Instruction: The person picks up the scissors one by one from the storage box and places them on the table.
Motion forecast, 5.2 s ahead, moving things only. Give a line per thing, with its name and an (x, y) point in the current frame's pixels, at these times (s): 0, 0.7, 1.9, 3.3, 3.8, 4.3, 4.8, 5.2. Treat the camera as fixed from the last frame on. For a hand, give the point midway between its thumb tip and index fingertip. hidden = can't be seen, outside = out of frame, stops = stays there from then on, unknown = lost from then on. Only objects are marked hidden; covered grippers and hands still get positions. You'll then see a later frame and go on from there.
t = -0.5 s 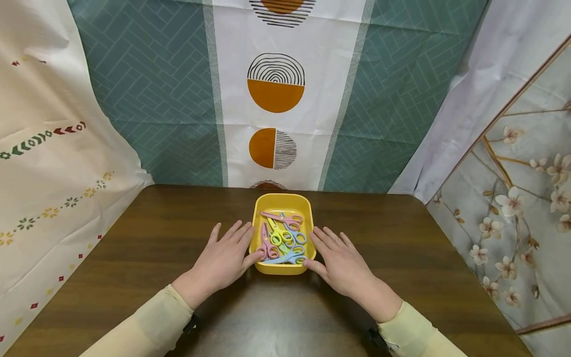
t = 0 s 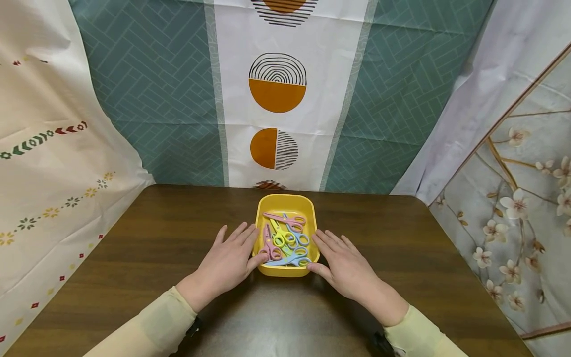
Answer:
yellow plastic storage box: (286, 235) (297, 236) (309, 235) stops
yellow scissors: (280, 234) (280, 234) (280, 234) (280, 234) (280, 234) (315, 236) (315, 234) (313, 229)
right hand: (308, 252) (320, 254) (331, 251) stops

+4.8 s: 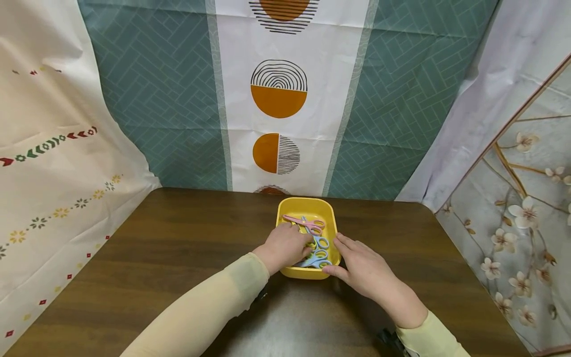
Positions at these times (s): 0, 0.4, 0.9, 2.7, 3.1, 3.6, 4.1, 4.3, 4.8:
yellow scissors: (306, 238) (304, 233) (303, 231) (300, 229) (293, 224) (279, 219) (263, 217) (258, 215) (246, 217)
left hand: (309, 248) (312, 247) (312, 240) (297, 246) (291, 240) (275, 237) (261, 234) (256, 231) (243, 232)

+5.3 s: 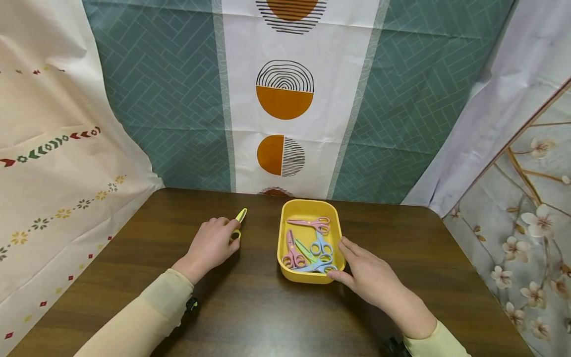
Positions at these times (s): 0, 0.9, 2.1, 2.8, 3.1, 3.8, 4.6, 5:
yellow scissors: (237, 222) (228, 224) (226, 228) (224, 226) (217, 222) (204, 216) (191, 211) (183, 209)
left hand: (234, 235) (225, 236) (229, 248) (229, 249) (224, 244) (211, 236) (198, 228) (190, 225)

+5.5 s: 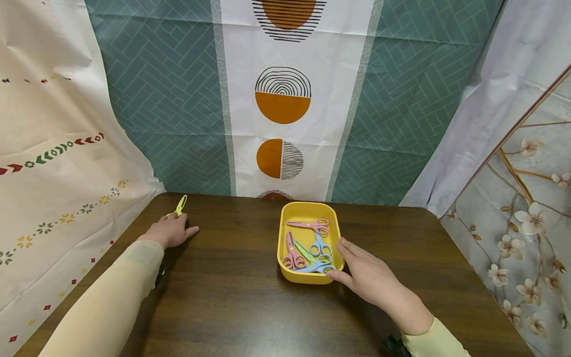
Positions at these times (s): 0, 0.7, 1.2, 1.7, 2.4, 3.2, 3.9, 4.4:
left hand: (186, 225) (185, 224) (185, 223) (186, 216) (202, 210) (231, 213) (261, 226) (281, 236)

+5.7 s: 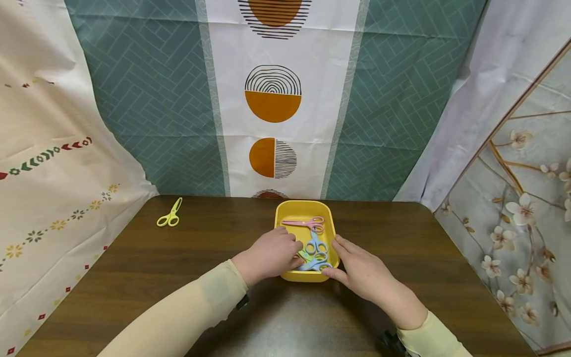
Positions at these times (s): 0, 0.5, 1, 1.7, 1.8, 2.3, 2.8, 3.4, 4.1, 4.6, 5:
left hand: (296, 261) (295, 261) (297, 264) (303, 261) (304, 262) (307, 255) (304, 252) (301, 254) (301, 250) (298, 242) (288, 242)

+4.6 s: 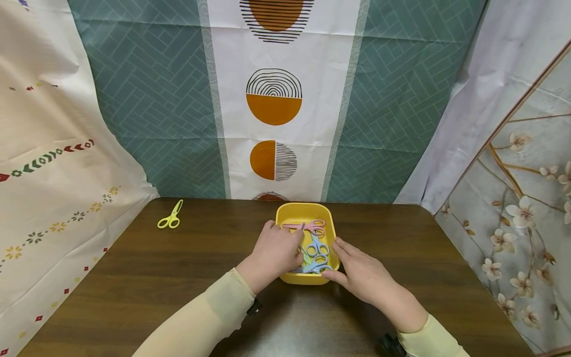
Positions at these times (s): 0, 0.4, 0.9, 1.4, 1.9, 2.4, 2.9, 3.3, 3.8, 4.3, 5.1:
pink scissors: (299, 235) (291, 231) (277, 227) (269, 227) (262, 226) (254, 226) (250, 231) (249, 236) (248, 238) stops
left hand: (298, 244) (288, 244) (273, 245) (267, 246) (257, 246) (250, 244) (245, 248) (245, 251) (244, 254) (244, 255) (246, 266)

